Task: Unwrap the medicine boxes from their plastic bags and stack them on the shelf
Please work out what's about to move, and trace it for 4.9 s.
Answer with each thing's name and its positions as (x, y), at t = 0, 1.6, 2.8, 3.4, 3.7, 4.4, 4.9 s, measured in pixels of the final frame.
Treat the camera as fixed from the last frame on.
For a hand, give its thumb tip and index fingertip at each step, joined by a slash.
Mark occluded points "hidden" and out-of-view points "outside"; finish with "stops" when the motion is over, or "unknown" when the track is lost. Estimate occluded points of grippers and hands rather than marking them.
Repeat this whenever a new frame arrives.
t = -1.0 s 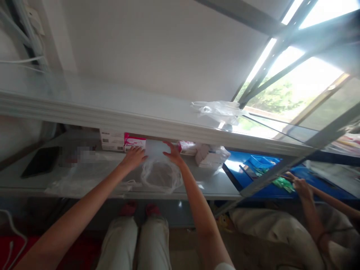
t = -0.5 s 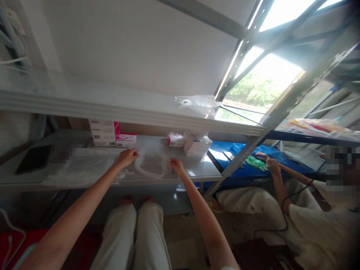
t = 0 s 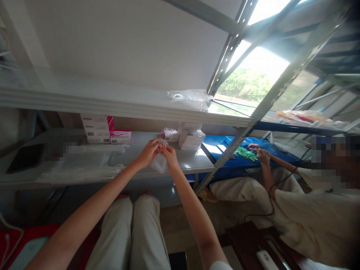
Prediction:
clear plastic bag: (160, 157) (152, 148) (151, 158) (148, 159) stops
left hand: (162, 149)/(165, 147) (129, 137)/(128, 137) unknown
right hand: (159, 145)/(157, 145) (182, 146)/(182, 141) (173, 149)/(172, 150) (173, 149)/(171, 150) (173, 149)/(172, 149) (154, 164)/(164, 150) (152, 167)/(150, 162)

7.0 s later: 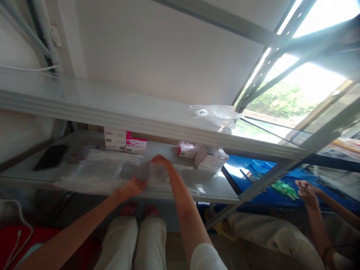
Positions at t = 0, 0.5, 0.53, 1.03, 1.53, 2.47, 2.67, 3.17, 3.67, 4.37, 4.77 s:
clear plastic bag: (159, 175) (157, 175) (157, 175) (155, 175) (151, 171) (86, 176) (85, 175) (90, 171) (97, 173) stops
left hand: (137, 184)/(145, 184) (136, 188)/(143, 188) (136, 188)/(142, 188) (135, 186)/(143, 183) (145, 174)/(144, 172) (63, 176)/(52, 178) (64, 185)/(52, 189) (93, 179)/(74, 184) (100, 185)/(82, 187) (99, 162)/(104, 156) (101, 166)/(100, 159)

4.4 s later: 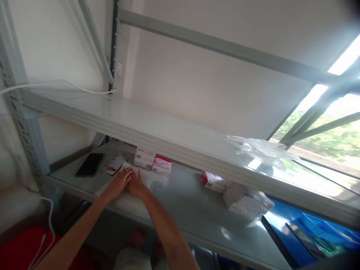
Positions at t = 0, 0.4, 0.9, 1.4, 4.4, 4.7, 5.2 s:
clear plastic bag: (214, 181) (214, 181) (214, 181) (214, 181) (212, 193) (197, 203) (193, 209)
pink and white medicine boxes: (213, 181) (213, 181) (213, 181) (213, 181) (211, 193) (196, 205) (194, 211)
left hand: (128, 179)/(133, 172) (129, 183)/(128, 174) (127, 184)/(129, 174) (128, 184)/(128, 174) (212, 182)/(213, 180) (195, 195)/(198, 195) (181, 200)/(184, 198)
right hand: (124, 184)/(123, 171) (135, 180)/(139, 170) (131, 190)/(129, 180) (155, 208)/(153, 200) (219, 183)/(215, 179) (207, 197)/(202, 195) (205, 203)/(204, 200)

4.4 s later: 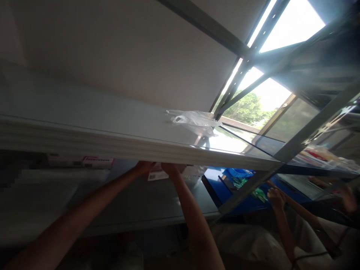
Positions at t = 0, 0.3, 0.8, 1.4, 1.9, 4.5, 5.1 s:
clear plastic bag: (159, 173) (139, 190) (131, 199) (134, 197) (134, 202) (130, 203) (128, 211)
pink and white medicine boxes: (159, 173) (138, 193) (132, 202) (130, 203) (132, 204) (132, 194) (132, 198)
left hand: (158, 162)/(159, 160) (136, 181)/(139, 181) (116, 194)/(120, 190) (80, 187)/(81, 179) (123, 197)/(125, 197) (118, 198)/(122, 190) (118, 226)/(117, 205)
right hand: (164, 161)/(161, 159) (147, 180)/(143, 179) (145, 187)/(145, 184) (179, 184)/(184, 176) (151, 192)/(149, 187) (144, 191)/(142, 183) (142, 219)/(146, 200)

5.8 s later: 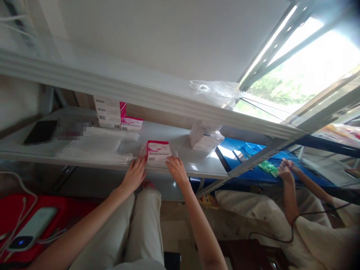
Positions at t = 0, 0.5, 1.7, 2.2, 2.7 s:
pink and white medicine boxes: (159, 151) (159, 151) (159, 150) (162, 145) (161, 143)
left hand: (144, 171)/(147, 160) (150, 165)/(148, 157) (154, 160)/(150, 137) (155, 153)/(151, 130) (155, 150)/(154, 130)
right hand: (169, 166)/(164, 163) (172, 163)/(169, 162) (166, 160)/(164, 143) (167, 155)/(169, 136) (169, 152)/(169, 135)

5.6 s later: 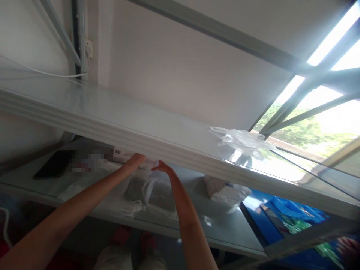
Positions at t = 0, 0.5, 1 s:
clear plastic bag: (160, 197) (163, 194) (164, 187)
left hand: (147, 162)/(151, 157) (147, 184)/(140, 190) (145, 181)/(141, 184)

